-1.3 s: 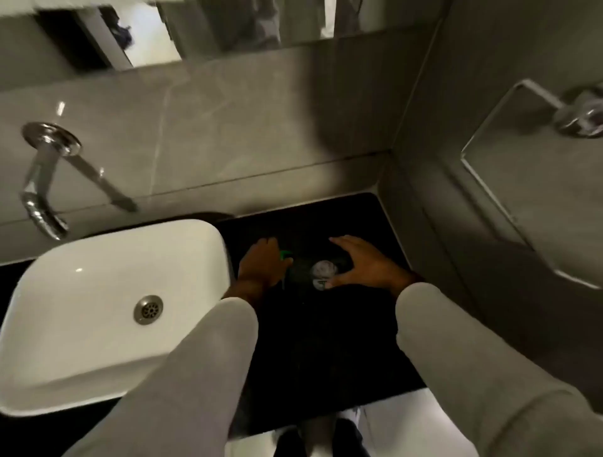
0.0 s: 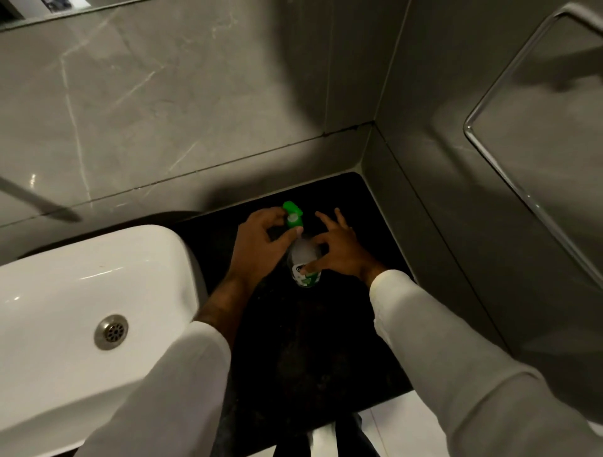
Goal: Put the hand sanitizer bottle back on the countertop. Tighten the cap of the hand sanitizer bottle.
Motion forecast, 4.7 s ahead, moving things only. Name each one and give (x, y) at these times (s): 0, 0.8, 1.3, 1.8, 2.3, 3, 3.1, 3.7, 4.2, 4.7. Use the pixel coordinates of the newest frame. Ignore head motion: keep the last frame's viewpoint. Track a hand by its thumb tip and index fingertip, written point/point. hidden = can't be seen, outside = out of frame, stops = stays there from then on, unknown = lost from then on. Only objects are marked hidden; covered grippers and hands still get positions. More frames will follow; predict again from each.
clear hand sanitizer bottle with green pump: (303, 257) (309, 264) (310, 264) (308, 264) (307, 263) (305, 262) (305, 263) (308, 267) stops
left hand: (301, 229)/(295, 207) (311, 252)/(301, 222) (315, 252)/(302, 234) (300, 259)/(300, 234) (311, 250)/(300, 243) (305, 246)/(296, 238) (303, 249)/(296, 238) (302, 266)/(305, 250) (314, 274)/(301, 254) (310, 273)/(305, 252)

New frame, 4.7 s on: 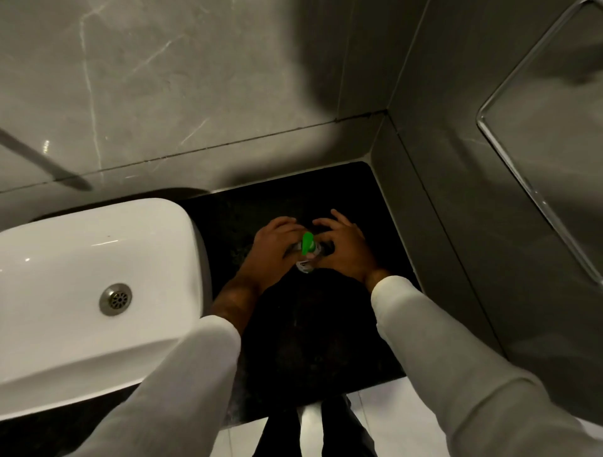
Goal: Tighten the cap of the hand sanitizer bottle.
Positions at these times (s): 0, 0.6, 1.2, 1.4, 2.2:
left hand: (311, 257)/(308, 237) (307, 257)/(317, 244) (303, 251)/(319, 242) (303, 248)/(321, 243) (306, 257)/(325, 244)
right hand: (306, 262)/(307, 243) (303, 268)/(307, 247) (303, 270)/(308, 248) stops

